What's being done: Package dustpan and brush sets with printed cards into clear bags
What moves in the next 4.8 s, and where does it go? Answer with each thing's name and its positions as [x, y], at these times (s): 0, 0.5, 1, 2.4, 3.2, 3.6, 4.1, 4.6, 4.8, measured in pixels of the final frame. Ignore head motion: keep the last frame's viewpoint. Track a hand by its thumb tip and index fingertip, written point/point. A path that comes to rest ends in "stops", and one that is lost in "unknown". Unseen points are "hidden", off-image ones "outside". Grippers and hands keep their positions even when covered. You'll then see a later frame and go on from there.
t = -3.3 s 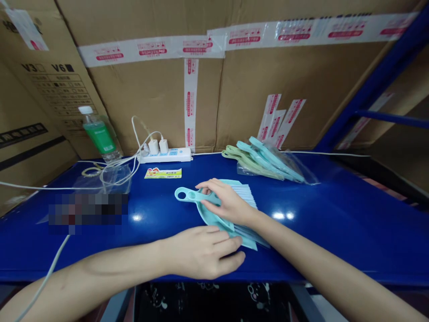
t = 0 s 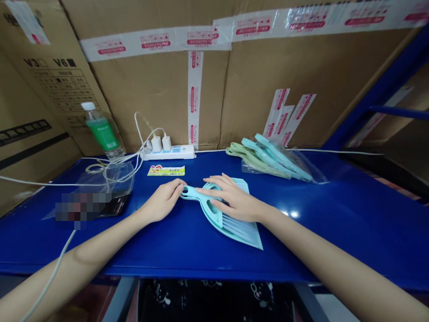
light blue dustpan: [221, 207] [221, 207] [219, 209] [218, 206] [218, 206] [217, 205] [211, 206] stops
light blue hand brush: [219, 207] [218, 207] [217, 209] [217, 205] [216, 205] [216, 204] [208, 205] stops
left hand: [183, 185]/[187, 191] [185, 186]/[189, 192] [190, 186]/[190, 197] [191, 189]/[193, 196] [192, 195]/[195, 201] [192, 194]/[193, 200] [182, 194]/[184, 201] [177, 181]/[179, 188] [176, 181]/[180, 183]
right hand: [210, 201]/[194, 192] [209, 201]/[193, 193] [208, 203]/[191, 194] [206, 218]/[194, 203] [206, 219]/[192, 206] [208, 216]/[194, 205] [214, 205]/[204, 195] [229, 177]/[217, 172] [233, 175]/[220, 174]

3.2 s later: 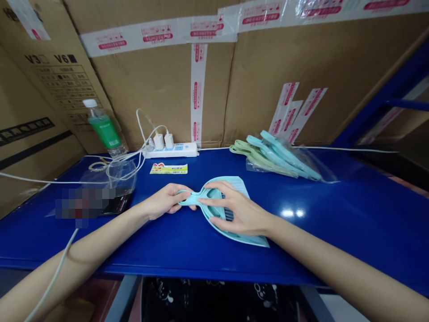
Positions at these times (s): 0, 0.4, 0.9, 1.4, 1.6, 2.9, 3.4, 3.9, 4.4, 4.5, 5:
light blue dustpan: [222, 206] [221, 205] [214, 205] stops
light blue hand brush: [221, 205] [220, 204] [212, 204] stops
yellow printed card: [169, 168] [169, 168] [169, 168] [169, 168] [169, 168] [175, 177] [177, 176] [177, 178] [186, 169] [191, 170] [219, 187]
left hand: [195, 194]/[198, 200] [195, 193]/[196, 199] [185, 192]/[187, 200] [179, 180]/[181, 186] [179, 180]/[183, 181] [163, 180]/[166, 172] [167, 182]/[160, 180] [161, 178]/[167, 180] [178, 172]/[183, 163] [183, 181]/[188, 162] [203, 235]/[217, 193]
right hand: [210, 219]/[195, 205] [212, 216]/[198, 204] [219, 204]/[208, 194] [233, 176]/[221, 170] [237, 174]/[224, 173] [233, 178]/[223, 178] [233, 178]/[223, 178] [233, 178]/[223, 178] [231, 177]/[220, 170] [228, 178]/[217, 164] [229, 173]/[218, 172]

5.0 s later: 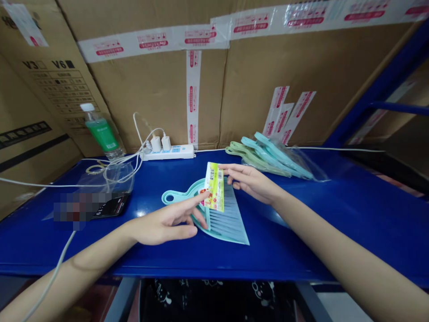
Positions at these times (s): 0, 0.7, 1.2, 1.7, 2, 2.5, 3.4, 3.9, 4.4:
yellow printed card: [214, 187] [225, 207] [225, 208] [221, 208] stops
left hand: [198, 233]/[212, 193] [202, 234]/[212, 238] [201, 236]/[209, 242] [182, 189]/[177, 204] [176, 174]/[172, 186] [182, 180]/[178, 190] [169, 177]/[170, 172] [146, 181]/[145, 185] unknown
right hand: [224, 173]/[214, 173] [225, 193]/[220, 192] [224, 195]/[216, 188] [227, 181]/[221, 180] [227, 181]/[220, 181] [227, 182]/[220, 182] [232, 176]/[223, 176] stops

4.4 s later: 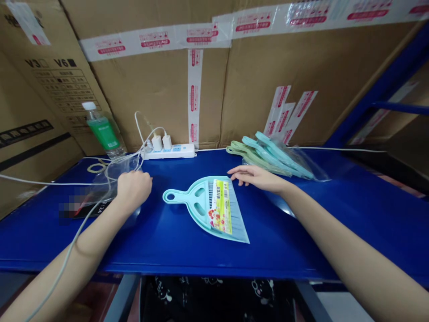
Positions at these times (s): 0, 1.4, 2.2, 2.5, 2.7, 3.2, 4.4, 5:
light blue dustpan: [208, 205] [208, 205] [208, 205] [208, 205] [208, 205] [208, 205] [217, 199] [217, 199]
light blue hand brush: [206, 204] [206, 204] [206, 204] [206, 204] [206, 204] [206, 204] [215, 198] [215, 198]
yellow printed card: [221, 207] [221, 207] [230, 210] [230, 209] [230, 209] [230, 209] [235, 203] [234, 203]
right hand: [231, 176]/[224, 175] [231, 176]/[224, 177] [222, 191]/[213, 185] [223, 184]/[214, 180] [226, 180]/[218, 175] [228, 177]/[221, 179] [226, 186]/[229, 178] [226, 187]/[225, 184]

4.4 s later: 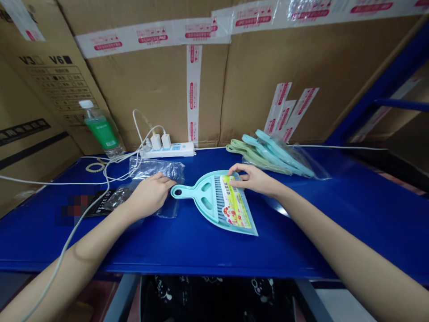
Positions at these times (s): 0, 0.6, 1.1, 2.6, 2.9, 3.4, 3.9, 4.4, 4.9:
light blue dustpan: [217, 199] [217, 199] [216, 199] [212, 197] [210, 203] [211, 197] [213, 195] [212, 197] [205, 206]
light blue hand brush: [214, 198] [214, 198] [214, 198] [209, 196] [206, 201] [208, 195] [209, 194] [208, 196] [202, 204]
yellow printed card: [235, 202] [234, 202] [234, 202] [228, 198] [226, 203] [225, 198] [227, 196] [227, 198] [221, 205]
clear plastic bag: [151, 187] [148, 188] [147, 190] [165, 197] [166, 199] [163, 205] [164, 205] [168, 209] [179, 214]
left hand: [168, 187]/[175, 189] [166, 183]/[169, 182] [168, 190]/[161, 193] [181, 189]/[177, 198] [184, 191]/[179, 199] [179, 188]/[180, 188] [160, 184]/[154, 181] [162, 184]/[165, 179] [172, 181]/[176, 176]
right hand: [226, 185]/[229, 177] [226, 186]/[225, 183] [227, 181]/[223, 180] [225, 182]/[221, 174] [223, 184]/[218, 175] [223, 181]/[221, 173] [225, 180]/[222, 173] [224, 182]/[221, 174] [218, 187]/[216, 178]

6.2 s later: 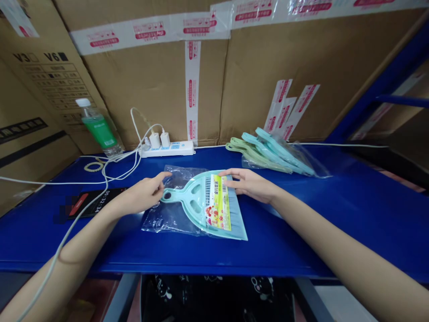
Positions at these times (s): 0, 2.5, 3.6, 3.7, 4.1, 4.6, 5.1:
light blue dustpan: [206, 201] hidden [180, 202] [180, 203] [186, 200] [198, 201] [199, 201]
light blue hand brush: [203, 199] hidden [178, 199] [178, 200] [184, 197] [196, 195] [197, 196]
yellow printed card: [220, 202] hidden [191, 208] [191, 209] [194, 208] [202, 211] [204, 210]
clear plastic bag: [181, 202] hidden [188, 215] [188, 216] [194, 216] [205, 220] [206, 220]
right hand: [219, 184]/[217, 178] [228, 183]/[219, 186] [228, 193]/[222, 187] [224, 189]/[220, 185] [224, 198]/[216, 188] [233, 214]/[210, 179] [232, 216]/[210, 182]

